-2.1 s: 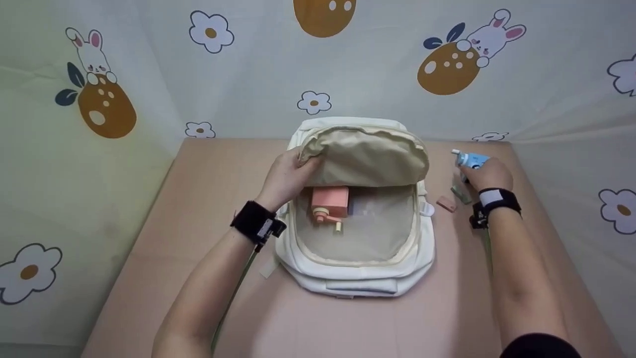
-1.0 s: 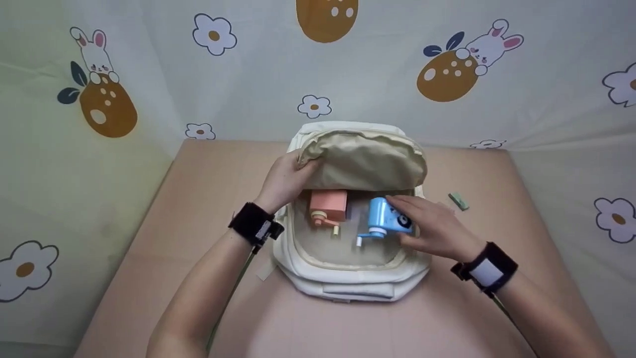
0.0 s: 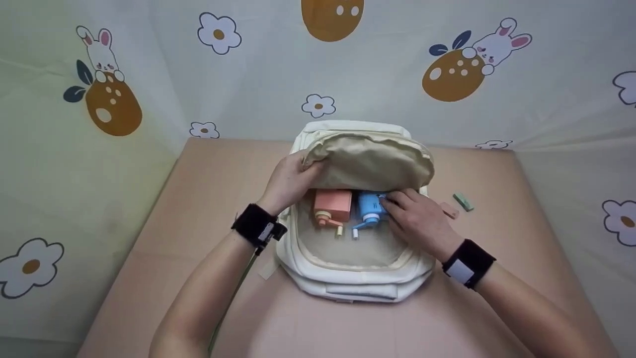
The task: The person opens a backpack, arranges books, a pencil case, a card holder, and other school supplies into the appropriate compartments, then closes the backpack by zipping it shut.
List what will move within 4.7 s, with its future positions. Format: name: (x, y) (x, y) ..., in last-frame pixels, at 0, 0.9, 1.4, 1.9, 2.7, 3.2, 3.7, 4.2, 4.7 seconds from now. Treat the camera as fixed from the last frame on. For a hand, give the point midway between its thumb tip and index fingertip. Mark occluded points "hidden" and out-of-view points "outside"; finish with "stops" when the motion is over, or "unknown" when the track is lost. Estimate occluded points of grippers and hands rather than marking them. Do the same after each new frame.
left hand: (321, 167) (322, 183) (314, 222) (309, 259) (305, 266) (308, 262) (290, 191) (289, 189) (287, 197)
right hand: (378, 212) (412, 186) (400, 244) (390, 267) (380, 274) (343, 250) (324, 251) stops

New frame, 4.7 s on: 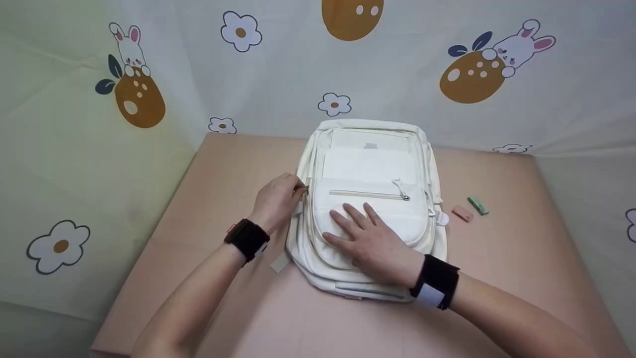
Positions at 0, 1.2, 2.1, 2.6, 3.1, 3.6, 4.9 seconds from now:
left hand: (301, 193) (300, 216) (297, 232) (299, 244) (299, 244) (311, 268) (341, 278)
right hand: (333, 249) (337, 258) (339, 267) (348, 271) (381, 272) (379, 272) (410, 264)

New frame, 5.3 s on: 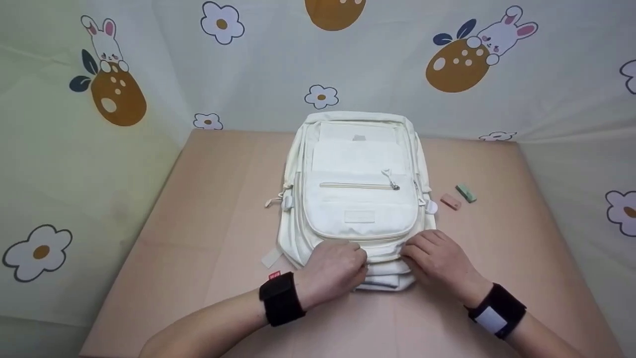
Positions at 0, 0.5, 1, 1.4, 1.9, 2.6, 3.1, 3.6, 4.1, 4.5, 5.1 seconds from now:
left hand: (354, 270) (357, 272) (344, 261) (342, 261) (343, 259) (375, 258) (373, 258) (383, 257) (400, 252) stops
right hand: (399, 257) (362, 269) (367, 266) (379, 267) (404, 264) (401, 266) (431, 247) (421, 249) (428, 243) (431, 219) (428, 213)

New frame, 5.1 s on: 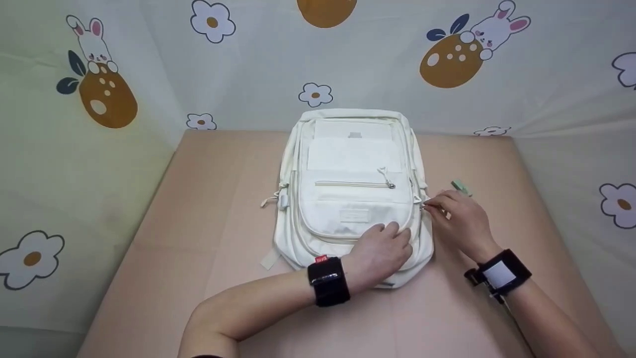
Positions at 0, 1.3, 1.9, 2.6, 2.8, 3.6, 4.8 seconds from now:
left hand: (396, 253) (394, 253) (386, 221) (383, 217) (383, 216) (351, 230) (329, 234)
right hand: (424, 209) (410, 181) (408, 184) (418, 196) (419, 203) (420, 215) (408, 239)

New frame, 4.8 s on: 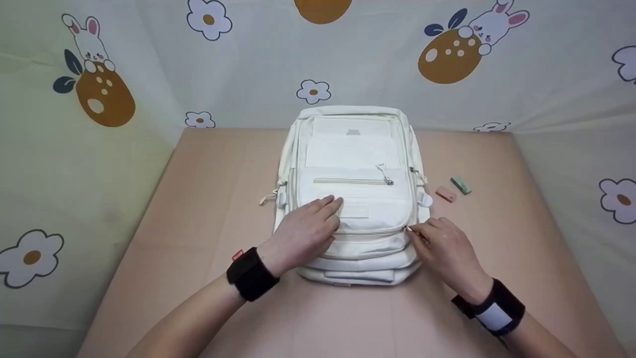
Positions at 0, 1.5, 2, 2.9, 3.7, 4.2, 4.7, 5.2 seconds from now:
left hand: (326, 232) (308, 228) (309, 229) (342, 243) (322, 243) (297, 233) (295, 232) (286, 211)
right hand: (406, 236) (373, 248) (344, 248) (373, 235) (366, 234) (359, 235) (342, 233) (345, 234)

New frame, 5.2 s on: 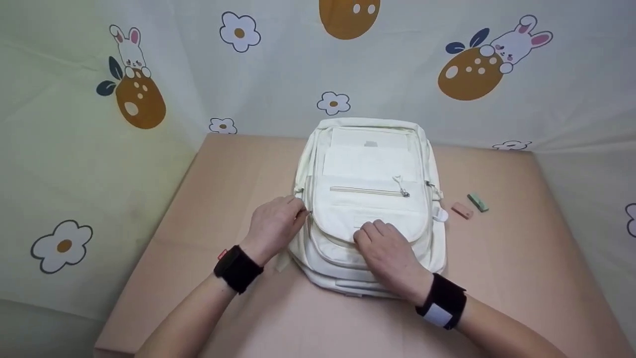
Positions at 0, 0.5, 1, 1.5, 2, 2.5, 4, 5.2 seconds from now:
pink eraser: (462, 210) (462, 210) (462, 210) (462, 210) (462, 210) (462, 210) (444, 176) (359, 193)
left hand: (301, 218) (301, 216) (303, 192) (304, 187) (315, 186) (329, 199) (324, 159) (324, 160)
right hand: (358, 243) (343, 240) (344, 242) (349, 243) (374, 240) (382, 208) (439, 187) (423, 180)

